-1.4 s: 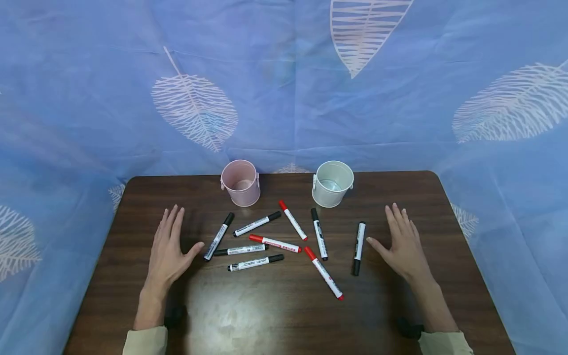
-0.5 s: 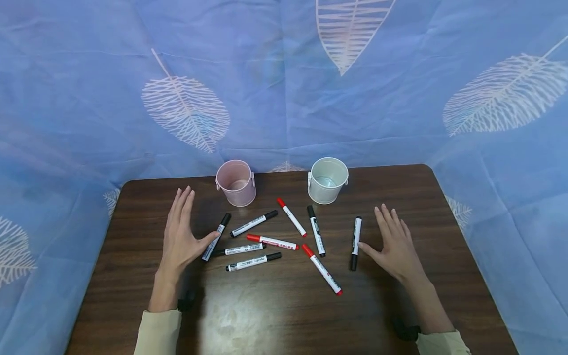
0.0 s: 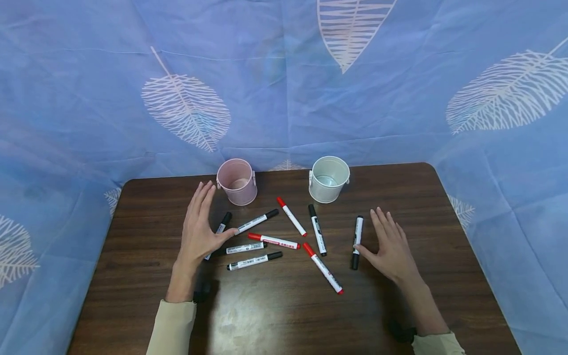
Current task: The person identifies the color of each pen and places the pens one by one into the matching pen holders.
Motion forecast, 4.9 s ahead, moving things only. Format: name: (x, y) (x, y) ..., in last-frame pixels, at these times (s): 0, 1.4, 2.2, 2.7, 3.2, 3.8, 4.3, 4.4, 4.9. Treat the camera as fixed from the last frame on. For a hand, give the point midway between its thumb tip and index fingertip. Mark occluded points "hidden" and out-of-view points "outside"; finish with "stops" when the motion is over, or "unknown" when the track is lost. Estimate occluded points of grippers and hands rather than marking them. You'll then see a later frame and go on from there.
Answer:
white marker with black cap: (357, 243) (357, 243) (357, 243) (357, 243) (357, 243) (358, 233) (362, 219) (362, 218) (371, 188)
left hand: (233, 208) (279, 199) (303, 186) (313, 179) (325, 172) (333, 168) stops
right hand: (370, 229) (363, 229) (364, 226) (365, 226) (363, 224) (366, 223) (369, 209) (370, 209) (382, 188)

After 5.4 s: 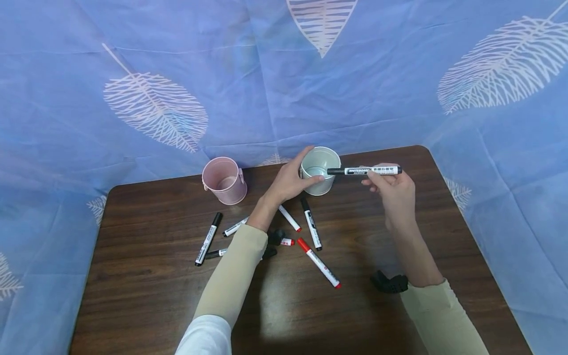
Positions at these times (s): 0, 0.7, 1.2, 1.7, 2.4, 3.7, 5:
white marker with black cap: (364, 171) (355, 156) (337, 157) (335, 159) (325, 165) stops
right hand: (378, 169) (367, 155) (350, 155) (349, 155) (357, 158) (350, 192) (333, 213)

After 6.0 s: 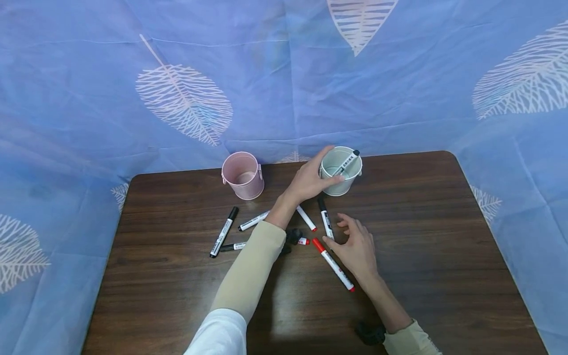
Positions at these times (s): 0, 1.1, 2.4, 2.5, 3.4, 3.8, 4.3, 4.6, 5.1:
white marker with black cap: (327, 224) (329, 224) (340, 220) (342, 220) (351, 215) (357, 211) (364, 205) (368, 201) (370, 192)
right hand: (338, 227) (339, 233) (353, 223) (354, 222) (366, 213) (375, 210) (382, 204) (387, 200) (390, 188)

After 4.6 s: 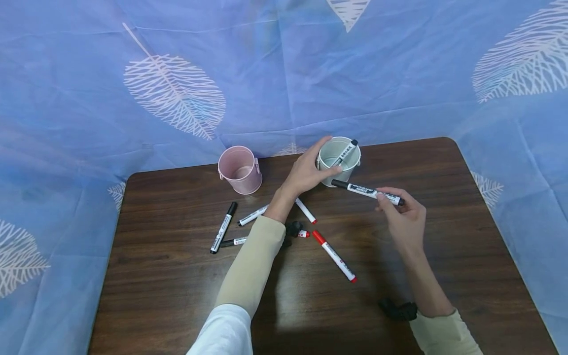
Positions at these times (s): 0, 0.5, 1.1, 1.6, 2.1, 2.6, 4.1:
white marker with black cap: (367, 192) (369, 182) (373, 174) (370, 168) (366, 161) (362, 158) (346, 159)
right hand: (387, 190) (389, 178) (394, 170) (391, 165) (385, 158) (379, 154) (368, 152)

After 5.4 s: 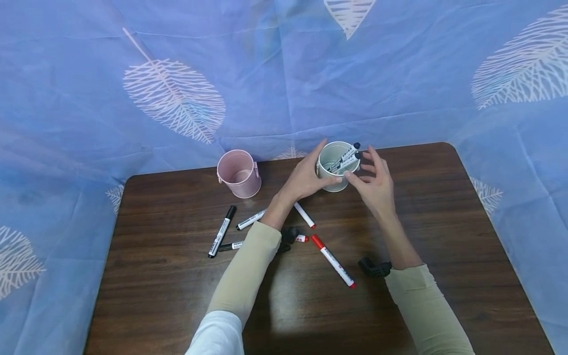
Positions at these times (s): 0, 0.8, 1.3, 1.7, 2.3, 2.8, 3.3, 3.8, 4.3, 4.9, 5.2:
left hand: (341, 158) (330, 165) (320, 170) (316, 173) (313, 174) (305, 179) (300, 184) (292, 191) (285, 198) (277, 205) (274, 211)
right hand: (364, 159) (357, 161) (355, 159) (353, 157) stops

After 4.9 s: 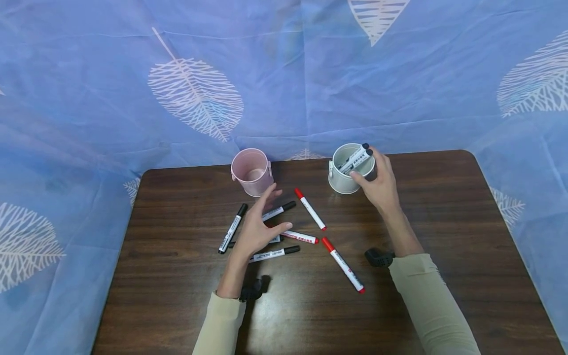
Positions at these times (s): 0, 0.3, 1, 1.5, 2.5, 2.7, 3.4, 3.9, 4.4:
left hand: (290, 205) (287, 212) (278, 226) (279, 240) (275, 253) (274, 255) (270, 258) stops

